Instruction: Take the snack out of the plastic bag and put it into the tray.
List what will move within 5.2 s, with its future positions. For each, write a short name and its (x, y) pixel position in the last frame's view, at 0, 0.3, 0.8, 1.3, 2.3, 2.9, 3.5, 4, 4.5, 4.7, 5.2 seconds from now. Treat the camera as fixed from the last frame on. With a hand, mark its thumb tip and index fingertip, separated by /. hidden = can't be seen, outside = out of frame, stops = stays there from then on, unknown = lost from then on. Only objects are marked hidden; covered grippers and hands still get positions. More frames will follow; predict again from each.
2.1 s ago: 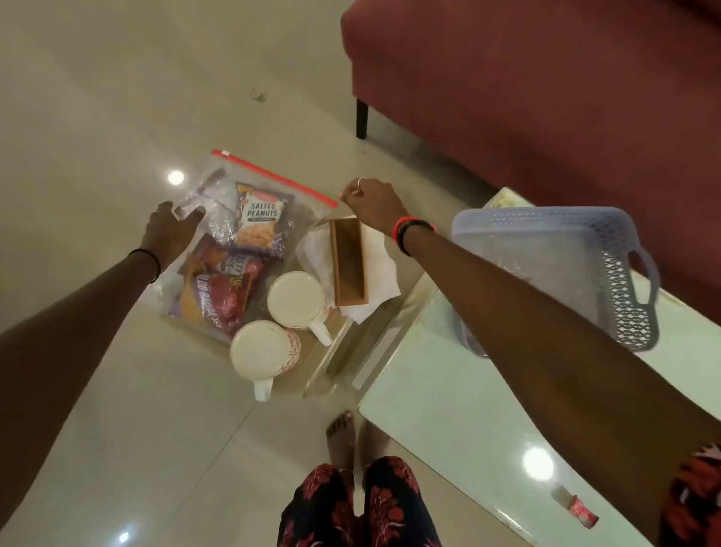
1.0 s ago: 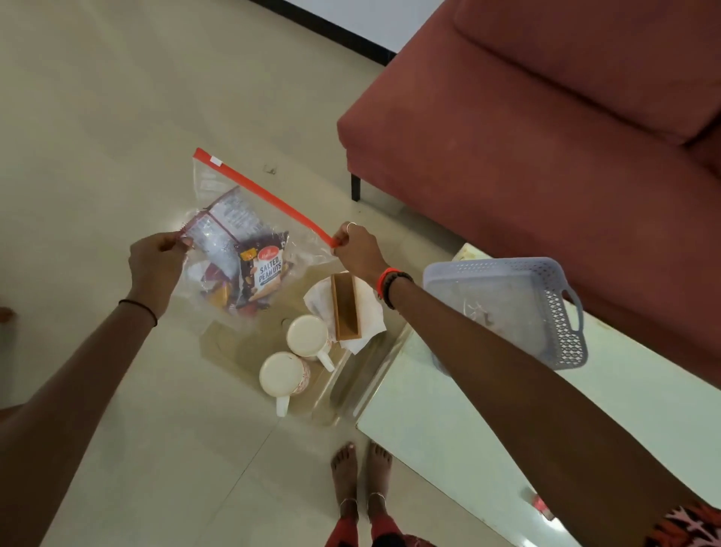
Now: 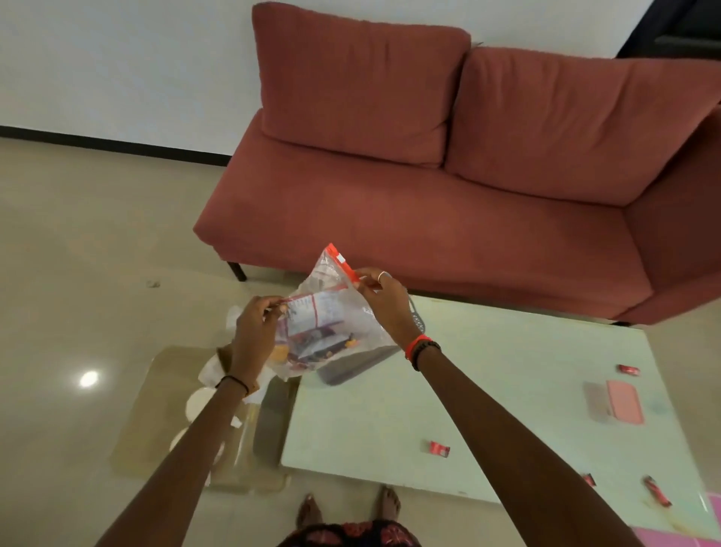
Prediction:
clear zip bag with red seal: (324, 316) (380, 337) (416, 366) (416, 376) (416, 356) (435, 369) (446, 380) (421, 365) (402, 364) (384, 367) (398, 363)
salted peanuts packet: (329, 345) (381, 364) hidden hidden hidden hidden hidden hidden hidden hidden hidden
white and red snack packet: (315, 312) (376, 340) hidden hidden hidden hidden hidden hidden hidden hidden hidden
orange and red Aloo Bhujia packet: (285, 354) (350, 371) hidden hidden hidden hidden hidden hidden hidden hidden hidden
left hand: (283, 306)/(284, 303) (341, 336)/(341, 332) (406, 335)/(407, 334) (415, 331)/(415, 332) (397, 313)/(393, 313) (413, 312)/(417, 314) (432, 346)/(410, 359) (386, 346)/(395, 356) (372, 343)/(375, 351) (371, 346)/(369, 348) (376, 340)/(374, 342)
right hand: (361, 285)/(357, 278) (406, 298)/(402, 296) (427, 337)/(419, 336) (422, 341)/(417, 332) (494, 350)/(490, 348) (466, 353)/(467, 349) (448, 358)/(458, 360) (444, 356)/(456, 357) (431, 348)/(436, 346) (387, 365)/(387, 364) (379, 375)/(379, 374)

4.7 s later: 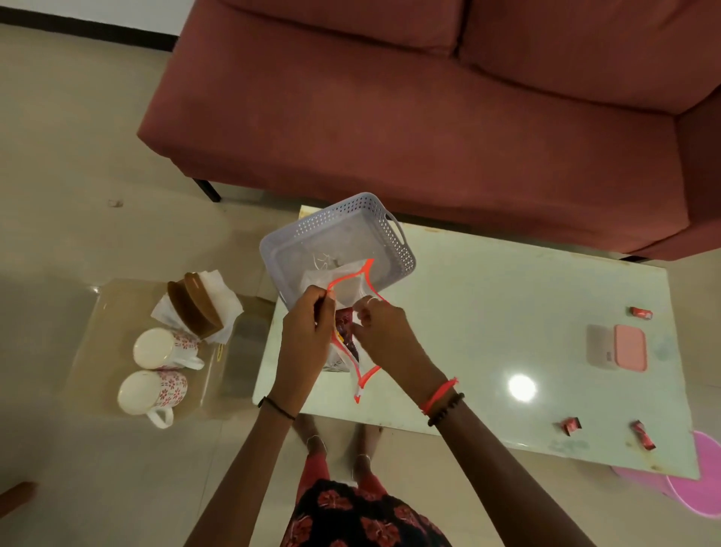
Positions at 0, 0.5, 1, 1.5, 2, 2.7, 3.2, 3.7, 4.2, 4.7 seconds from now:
clear zip bag with red seal: (347, 321) (364, 319) (347, 270) (331, 232) (320, 218) (323, 229) (348, 273) (414, 313) (401, 287) (344, 255)
salted peanuts packet: hidden hidden (355, 275) (444, 184) (397, 246) stops
white and red snack packet: hidden hidden hidden (314, 225) (312, 207) (315, 216) (340, 261) (365, 279) (386, 296) (430, 184)
pink Tasty Nuts packet: hidden hidden hidden (335, 245) (324, 231) (327, 242) (352, 291) (351, 283) (350, 276) (349, 270)
orange and red Aloo Bhujia packet: hidden hidden hidden hidden (303, 226) (306, 234) hidden hidden hidden (325, 267)
left hand: (331, 296)/(330, 297) (335, 290)/(334, 291) (325, 242)/(326, 247) (297, 200)/(298, 211) (287, 187)/(290, 201) (291, 199)/(296, 211) (325, 241)/(328, 254) (391, 291)/(393, 301) (378, 272)/(376, 278) (306, 233)/(310, 245)
right hand: (354, 317)/(355, 314) (349, 323)/(350, 320) (361, 261)/(371, 244) (447, 171)/(459, 168) (401, 238)/(406, 237) (401, 232)/(413, 229) (365, 271)/(351, 273) (377, 298)/(377, 301) (404, 300)/(396, 298) (447, 205)/(443, 191)

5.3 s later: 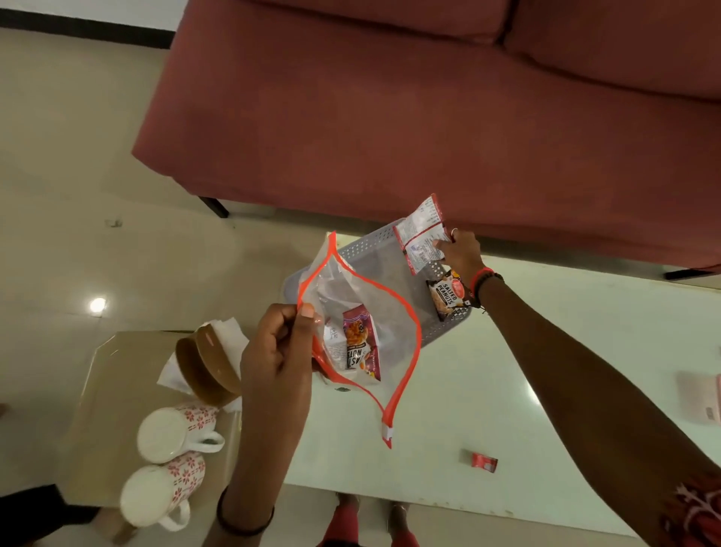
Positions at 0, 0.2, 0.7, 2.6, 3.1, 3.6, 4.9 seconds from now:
clear zip bag with red seal: (358, 329) (352, 313) (355, 305) (554, 460) (447, 396) (378, 361) (365, 327)
pink Tasty Nuts packet: (360, 341) (349, 326) (352, 317) hidden (509, 411) (497, 277) (435, 298)
orange and red Aloo Bhujia packet: (333, 342) (322, 324) (329, 312) hidden (440, 428) (375, 384) (369, 344)
left hand: (306, 306)/(316, 318) (301, 294)/(312, 305) (308, 285)/(315, 289) (505, 425)/(506, 435) (416, 376)/(415, 392) (332, 335)/(336, 353) (326, 304)/(326, 316)
right hand: (436, 245)/(440, 246) (431, 247)/(434, 247) (441, 247)/(443, 247) (470, 397)/(464, 377) (557, 405)/(593, 427) (523, 276)/(534, 276) (457, 260)/(462, 269)

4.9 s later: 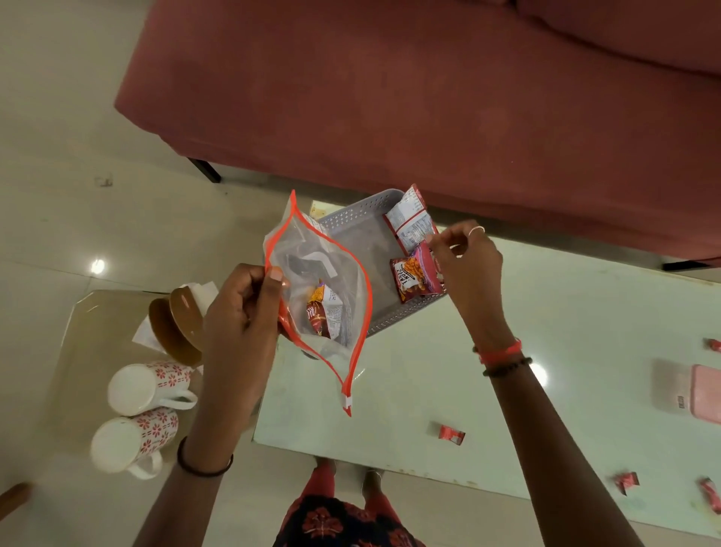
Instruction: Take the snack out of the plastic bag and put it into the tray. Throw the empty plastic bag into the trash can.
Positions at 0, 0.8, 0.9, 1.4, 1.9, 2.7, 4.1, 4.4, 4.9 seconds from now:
clear zip bag with red seal: (320, 293) (422, 406) (422, 409) (374, 371) (326, 336) (273, 279) (349, 337) (352, 354) (446, 392)
orange and red Aloo Bhujia packet: (323, 311) (405, 440) (405, 443) (359, 363) (393, 283) (387, 228) (385, 234) stops
left hand: (278, 267)/(282, 281) (398, 401)/(402, 406) (393, 402)/(397, 405) (344, 361)/(343, 366) (269, 296)/(275, 313) (198, 248)/(215, 261) (306, 298)/(309, 323) (272, 318)/(281, 330) (424, 446)/(418, 397)
right hand: (429, 233)/(432, 242) (367, 344)/(359, 346) (368, 345)/(364, 345) (369, 356)/(369, 348) (437, 283)/(465, 296) (403, 221)/(399, 220) (343, 340)/(348, 303) (395, 348)/(384, 322) (484, 368)/(479, 336)

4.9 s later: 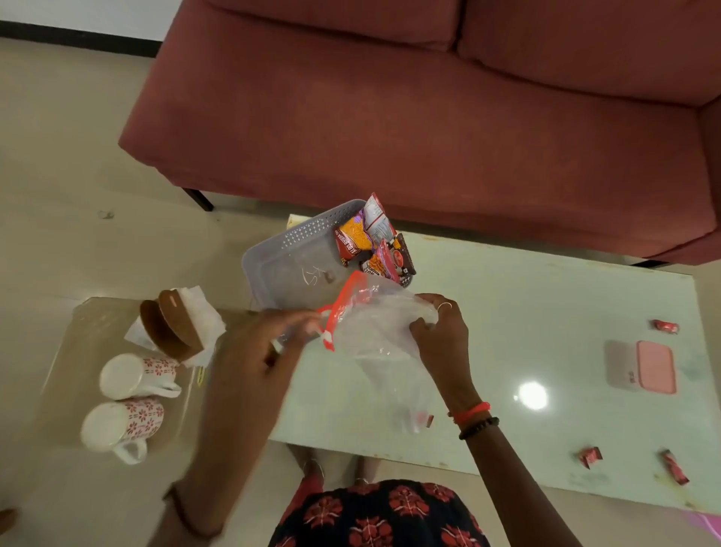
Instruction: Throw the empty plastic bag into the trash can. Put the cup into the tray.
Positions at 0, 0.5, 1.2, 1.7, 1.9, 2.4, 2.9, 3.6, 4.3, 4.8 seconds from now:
clear zip bag with red seal: (381, 338) (427, 457) outside outside outside outside outside outside hidden hidden
left hand: (333, 339)/(332, 309) (433, 458)/(397, 437) outside (706, 516)/(698, 505) outside outside outside (657, 488)/(668, 480) (256, 518)/(269, 499) (132, 461)/(140, 445)
right hand: (420, 325)/(416, 301) (433, 414)/(413, 398) outside outside outside outside outside outside (384, 427)/(383, 398) (215, 393)/(218, 366)

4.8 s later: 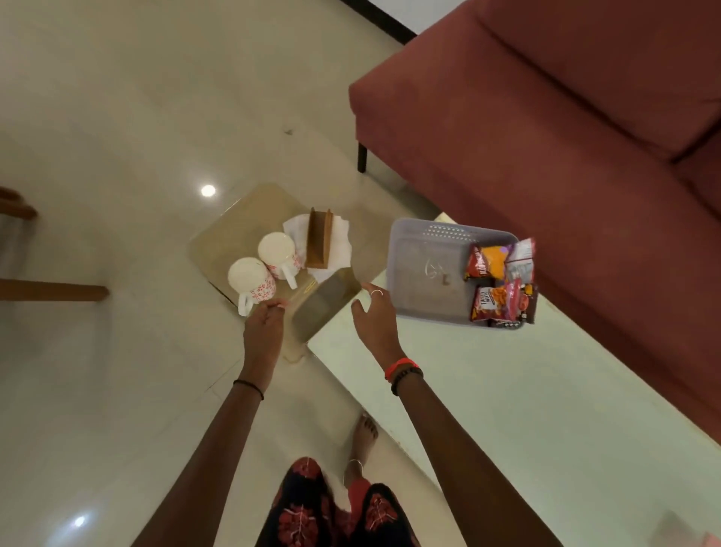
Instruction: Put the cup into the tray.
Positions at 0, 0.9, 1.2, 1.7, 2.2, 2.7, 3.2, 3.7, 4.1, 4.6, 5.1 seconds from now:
white mug with red flowers: (278, 253) (271, 248) (270, 251) (306, 269) (441, 279) (460, 282) (460, 287) (460, 286) (465, 285) (466, 285) (459, 270)
white mug with red flowers: (251, 280) (252, 271) (252, 270) (267, 279) (376, 243) (439, 243) (465, 249) (465, 246) (465, 247) (465, 247) (468, 236)
left hand: (278, 304)/(286, 298) (266, 288)/(252, 258) (264, 287)/(251, 259) (280, 301)/(269, 263) (387, 267)/(376, 225) (439, 264)/(440, 228) (460, 269)/(467, 235) (459, 259)/(471, 232) (457, 251)/(468, 234) (458, 248)/(466, 230) (396, 230)/(403, 223)
right hand: (355, 299)/(360, 283) (273, 263)/(265, 231) (274, 265)/(266, 234) (299, 282)/(319, 252) (425, 280)/(465, 277) (444, 277)/(480, 278) (444, 283)/(479, 287) (443, 290)/(473, 285) (447, 287)/(479, 285) (446, 286)/(480, 285) (449, 263)/(476, 254)

